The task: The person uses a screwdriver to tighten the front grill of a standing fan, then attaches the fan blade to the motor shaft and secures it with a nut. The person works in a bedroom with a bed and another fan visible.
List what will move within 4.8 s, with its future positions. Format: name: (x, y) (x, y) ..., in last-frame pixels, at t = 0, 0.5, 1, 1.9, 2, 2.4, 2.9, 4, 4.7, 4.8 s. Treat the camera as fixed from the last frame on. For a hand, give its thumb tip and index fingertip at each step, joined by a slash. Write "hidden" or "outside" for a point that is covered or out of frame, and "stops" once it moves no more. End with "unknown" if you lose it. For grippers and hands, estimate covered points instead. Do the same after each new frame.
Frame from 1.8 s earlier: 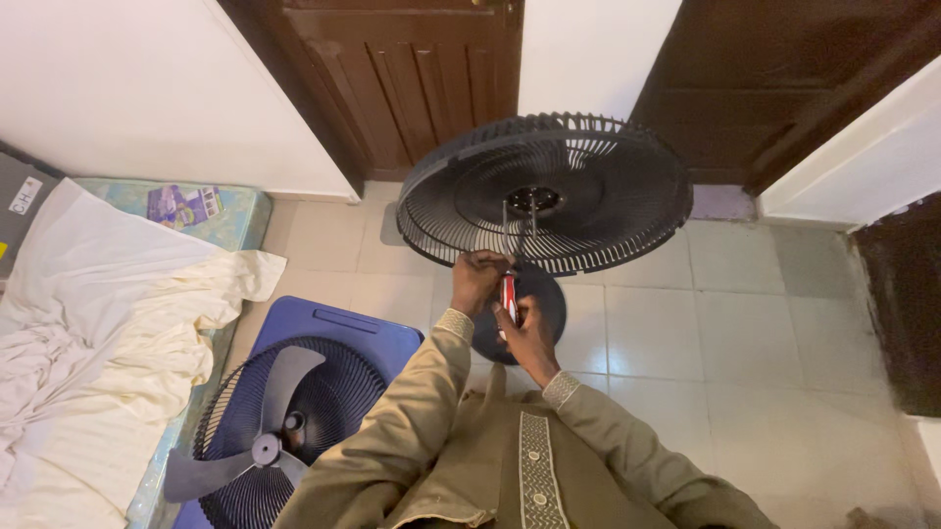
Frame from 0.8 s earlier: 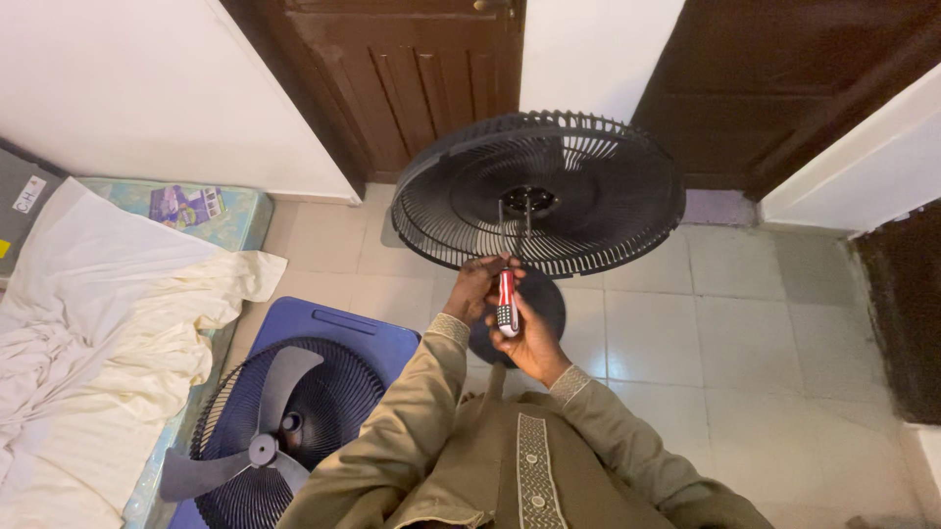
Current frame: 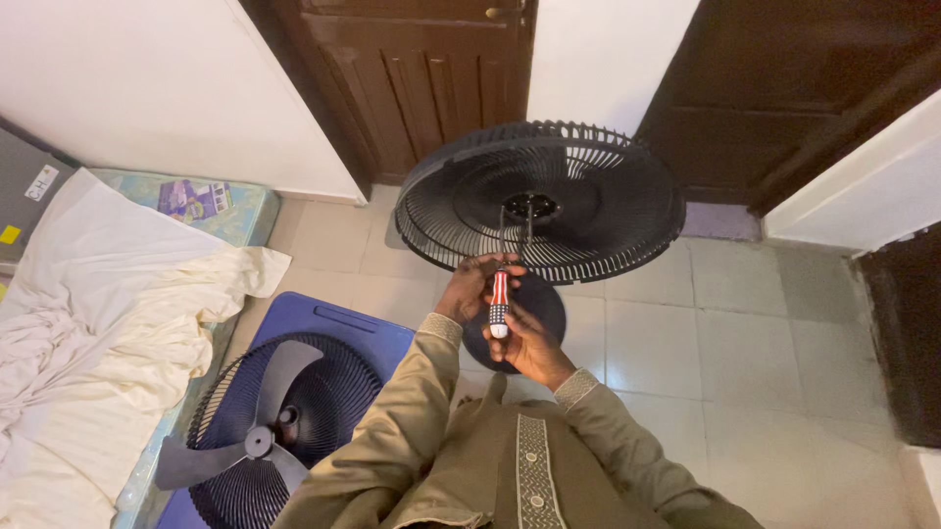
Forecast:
right hand: (509, 314)/(490, 305) (485, 324)/(499, 303) (481, 328)/(495, 308) (498, 309)/(492, 307) (505, 305)/(489, 306) (481, 320)/(496, 318) (488, 313)/(489, 317) (501, 304)/(488, 304) (504, 303)/(491, 306) (490, 313)/(500, 311)

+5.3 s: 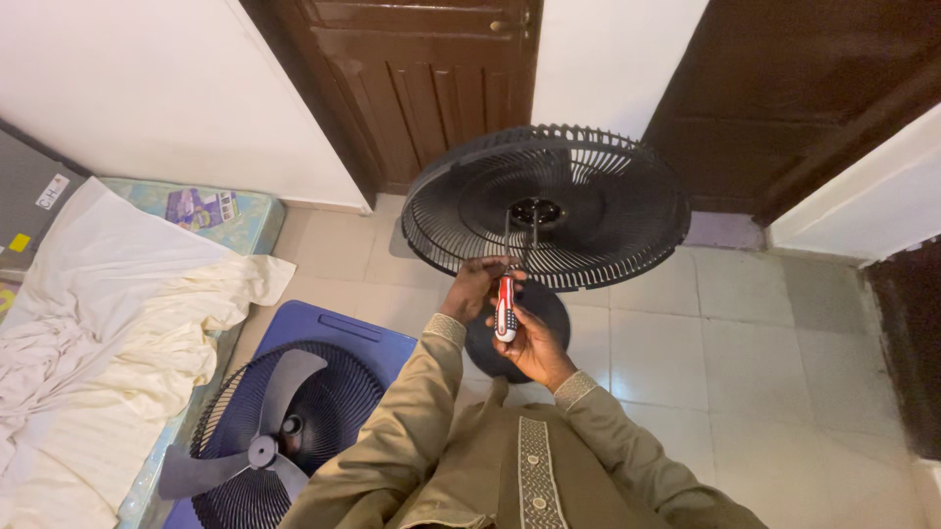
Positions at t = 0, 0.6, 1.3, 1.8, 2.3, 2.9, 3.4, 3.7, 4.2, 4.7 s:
screwdriver with stars-and-stripes handle: (506, 287) (502, 289) (502, 293) (507, 291) (509, 301) (487, 317) (474, 319) (403, 294) (416, 268) (415, 258)
left hand: (501, 264)/(511, 264) (502, 266)/(510, 265) (504, 264)/(513, 270) (511, 259)/(512, 269) (507, 271)/(514, 278) (484, 291)/(495, 302) (461, 282)/(480, 298) (393, 272)/(400, 262) (406, 239)/(400, 219) (408, 231)/(403, 215)
right hand: (519, 309)/(497, 306) (512, 313)/(496, 311) (509, 312)/(498, 312) (509, 309)/(499, 316) (505, 325)/(501, 320) (540, 289)/(528, 293) (536, 258)/(535, 265) (665, 252)/(665, 252) (675, 213)/(689, 185) (684, 218)/(688, 198)

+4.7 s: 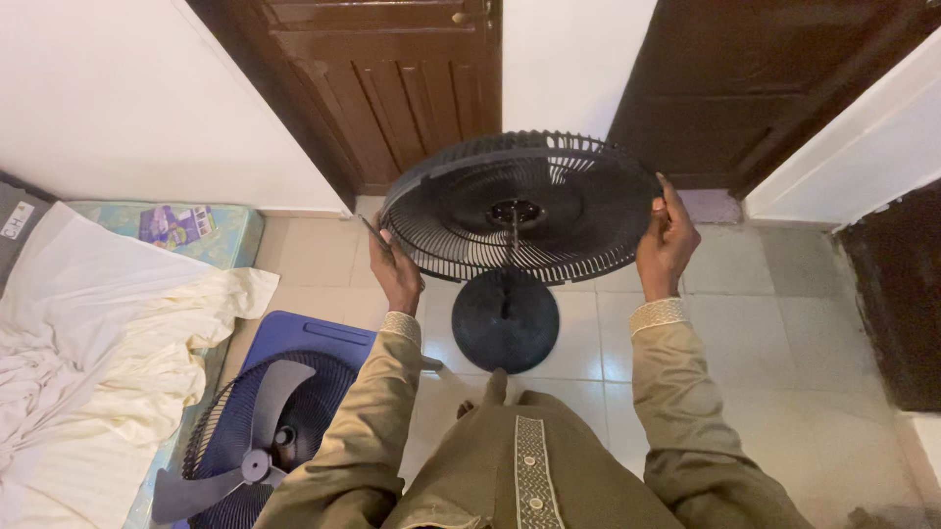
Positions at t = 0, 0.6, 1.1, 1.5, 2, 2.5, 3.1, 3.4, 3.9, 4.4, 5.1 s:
screwdriver with stars-and-stripes handle: (394, 257) (391, 268) (393, 266) (394, 264) (394, 300) (448, 320) (478, 279) (476, 280) (444, 309) (393, 265) (393, 266)
left hand: (384, 230)/(379, 214) (379, 237)/(380, 221) (381, 236)/(381, 221) (383, 232)/(382, 218) (381, 274)/(375, 257) (434, 294)/(406, 281) (477, 249)/(458, 227) (475, 252)/(460, 230) (435, 274)/(435, 251) (377, 239)/(370, 219) (377, 240)/(373, 221)
right hand: (657, 198)/(660, 179) (660, 211)/(662, 197) (660, 216)/(663, 201) (662, 219)/(668, 203) (597, 258)/(603, 260) (538, 242)/(541, 223) (515, 274)/(538, 221) (523, 268)/(531, 236) (719, 199)/(708, 177) (673, 212)/(653, 202) (673, 218)/(650, 205)

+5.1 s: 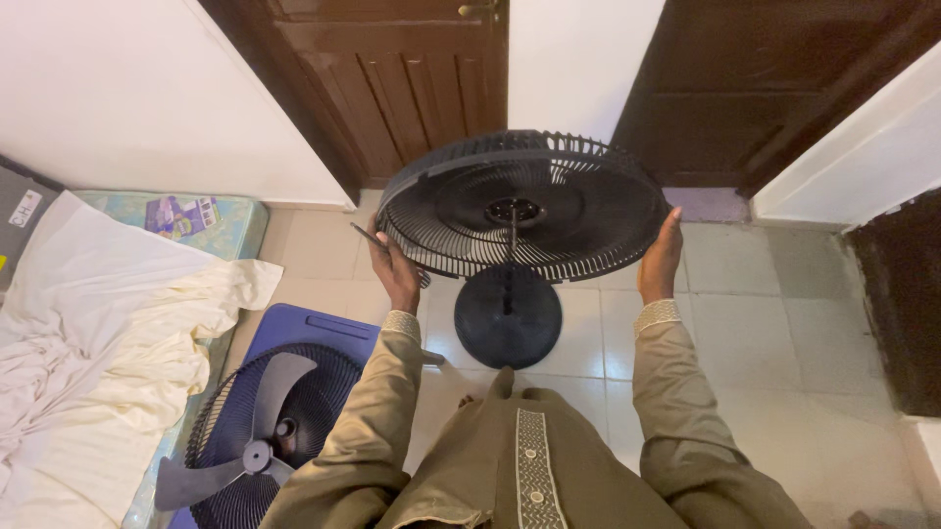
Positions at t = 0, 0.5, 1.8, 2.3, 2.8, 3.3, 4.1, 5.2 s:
screwdriver with stars-and-stripes handle: (396, 259) (396, 235) hidden (418, 283) (442, 288) (466, 304) (393, 393) (298, 363)
left hand: (380, 232)/(376, 213) (387, 208)/(373, 177) (413, 220)/(403, 183) (389, 256)/(389, 239) (408, 264)/(415, 253) (437, 274)/(451, 267) (401, 348)/(408, 346) (319, 431)/(328, 429)
right hand: (679, 214)/(656, 200) (658, 178)/(663, 141) (617, 181)/(639, 139) (704, 215)/(681, 191) (672, 250)/(638, 233) (619, 268)/(579, 264) (432, 385)/(436, 381) (349, 365)/(357, 356)

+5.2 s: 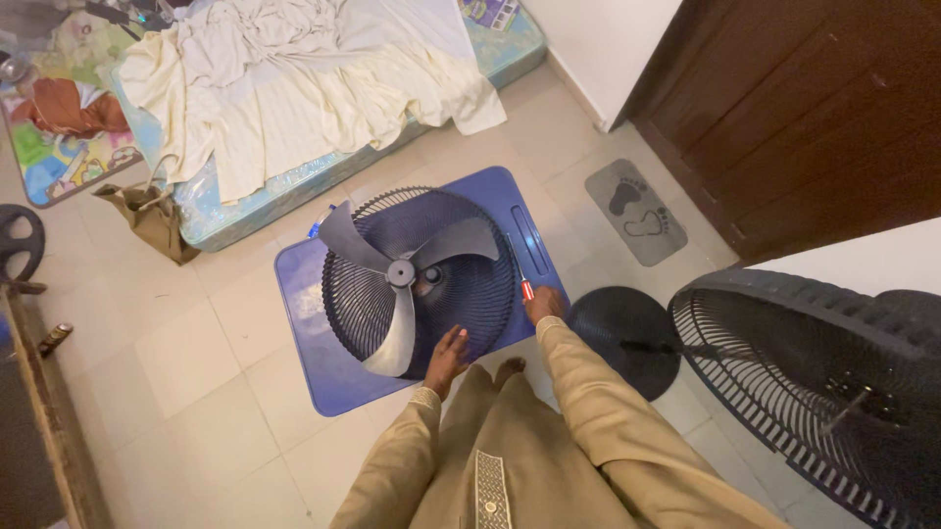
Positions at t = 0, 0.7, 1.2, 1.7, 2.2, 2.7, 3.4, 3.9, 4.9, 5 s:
screwdriver with stars-and-stripes handle: (523, 282) (512, 302) stops
grey three-blade fan propeller: (400, 273) (400, 273) (402, 274) (404, 276) (401, 276) (434, 247) (408, 239) (413, 247) (620, 340) (660, 385)
small black blade nut: (431, 275) (431, 275) (433, 276) (435, 278) (436, 279) (477, 276) hidden hidden (382, 275) (382, 275)
left hand: (465, 329)/(461, 323) (359, 274)/(373, 268) (421, 311)/(388, 294) (420, 320)/(393, 299) (418, 319)/(389, 301) (448, 295)/(419, 273) (434, 290)/(397, 266) (431, 296)/(395, 276) (606, 357)/(610, 335) (641, 401)/(648, 377)
right hand: (521, 296)/(532, 295) (483, 229)/(491, 216) (425, 273)/(413, 247) (419, 266)/(411, 249) (428, 286)/(426, 274) (477, 262)/(467, 259) (427, 275)/(424, 268) (427, 295)/(417, 276) (638, 370)/(661, 350) (674, 421)/(699, 402)

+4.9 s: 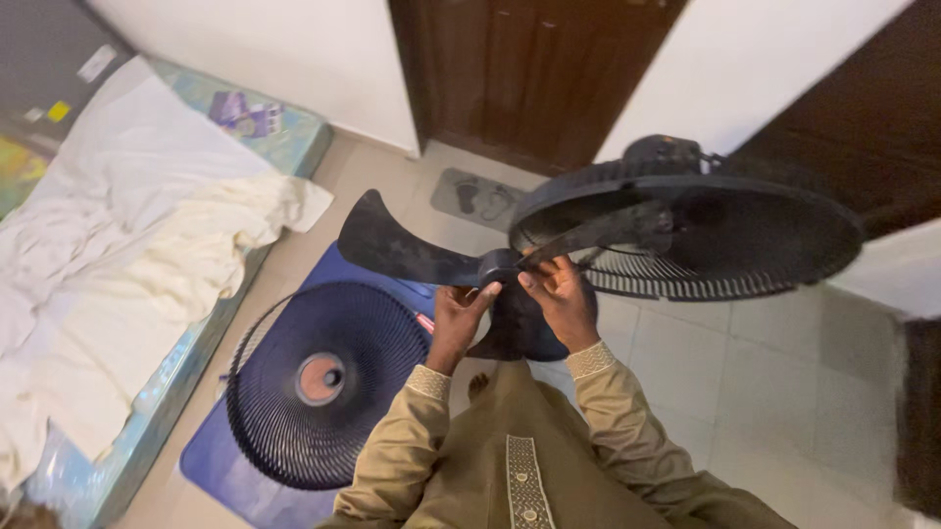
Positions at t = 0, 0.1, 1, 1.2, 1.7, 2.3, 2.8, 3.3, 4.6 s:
grey three-blade fan propeller: (498, 269) (544, 276) (697, 289) (699, 285) (694, 264) (697, 258) (705, 259) (723, 264) (723, 264)
left hand: (496, 287)/(490, 271) (541, 298)/(534, 278) (691, 307)/(679, 290) (696, 302)/(685, 285) (700, 279)/(684, 269) (692, 271)/(676, 268) (718, 275)/(696, 252) (622, 282)/(585, 268) (653, 298)/(624, 266)
right hand: (521, 278)/(528, 254) (566, 291)/(574, 266) (708, 309)/(720, 282) (706, 305)/(716, 278) (697, 277)/(706, 255) (701, 272)/(697, 262) (711, 285)/(703, 284) (727, 299)/(775, 278) (779, 314)/(789, 299)

